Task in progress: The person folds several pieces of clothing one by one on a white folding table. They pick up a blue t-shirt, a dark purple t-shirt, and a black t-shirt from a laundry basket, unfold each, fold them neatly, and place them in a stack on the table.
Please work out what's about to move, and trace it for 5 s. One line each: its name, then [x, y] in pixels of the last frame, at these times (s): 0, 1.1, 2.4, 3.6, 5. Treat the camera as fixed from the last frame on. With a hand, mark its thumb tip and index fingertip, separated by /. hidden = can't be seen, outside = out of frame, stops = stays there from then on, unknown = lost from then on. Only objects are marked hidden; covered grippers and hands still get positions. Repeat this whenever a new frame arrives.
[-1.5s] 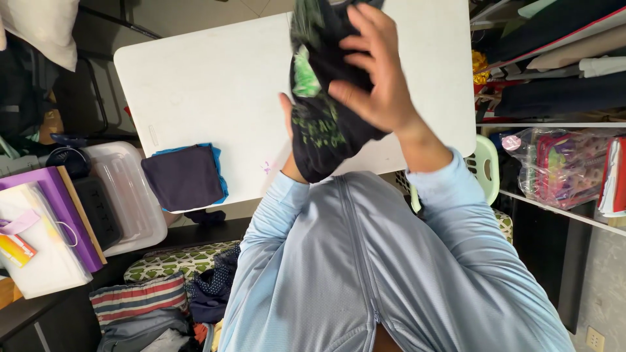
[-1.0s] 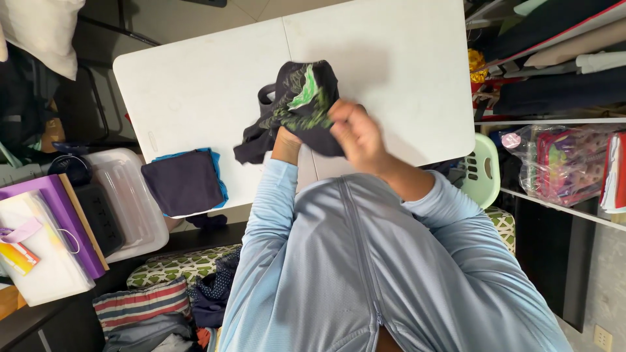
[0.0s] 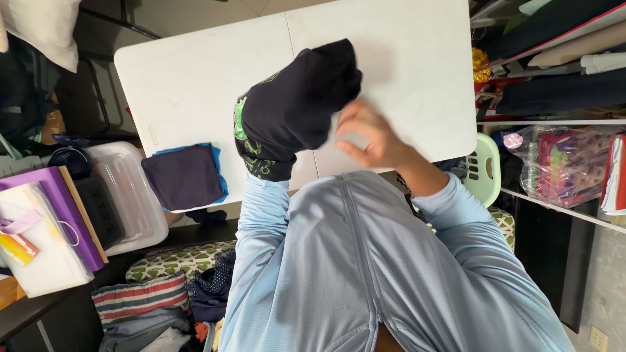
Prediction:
black t-shirt with green print: [293, 106] [344, 91] [391, 71] [357, 96] [302, 107]
left hand: [306, 108]/[291, 85] [283, 132]/[273, 106] [370, 122]/[369, 111] [344, 66]/[323, 67] [191, 96]/[194, 91]
right hand: [341, 143]/[343, 137] [442, 22]/outside [442, 20]/[433, 27] [407, 68]/[416, 68] [445, 69]/[455, 60]

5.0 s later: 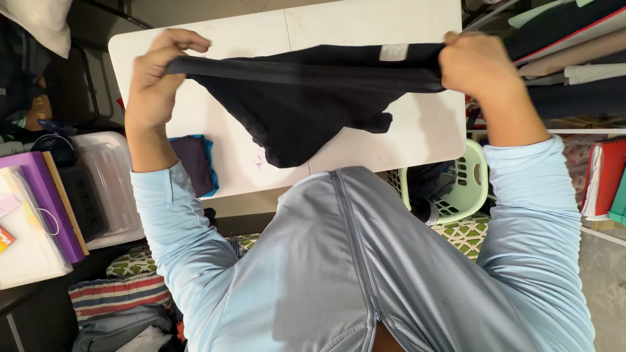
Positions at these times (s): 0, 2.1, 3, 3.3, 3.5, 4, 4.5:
black t-shirt with green print: [303, 96] [326, 90] [339, 98] [332, 79] [327, 68] [326, 67] [356, 108]
right hand: [444, 71]/[453, 62] [393, 72]/[385, 67] [380, 154]/[374, 139] [409, 130]/[433, 111] [409, 111]/[419, 104] [433, 130]/[449, 109] [389, 98]/[384, 84]

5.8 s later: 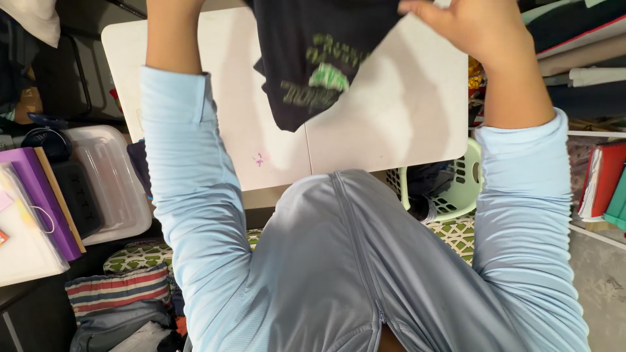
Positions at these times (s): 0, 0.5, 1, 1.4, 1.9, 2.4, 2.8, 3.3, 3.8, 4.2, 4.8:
black t-shirt with green print: [318, 49] [323, 75] [324, 91] [322, 86] [326, 83] [321, 82] [334, 83] [328, 81] [313, 76] [313, 94] [303, 99]
left hand: [273, 39]/[265, 26] [301, 154]/[300, 151] [326, 186]/[327, 185] [333, 116]/[317, 109] [353, 113]/[348, 114] [305, 94]/[301, 85] [311, 70]/[296, 65] [281, 91]/[269, 77] [282, 99]/[273, 89] [270, 96]/[273, 91] [277, 111]/[276, 118]

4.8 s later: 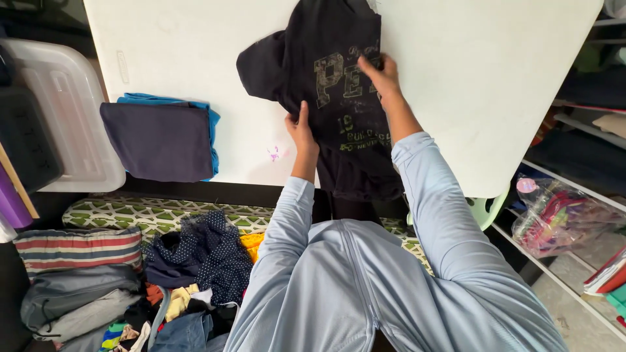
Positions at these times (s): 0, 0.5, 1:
black t-shirt with green print: [337, 93] [391, 111] [539, 135]
left hand: [300, 100]/[295, 102] [332, 101]/[335, 73] [432, 98]/[446, 46]
right hand: [359, 58]/[365, 54] [480, 110]/[474, 82] outside

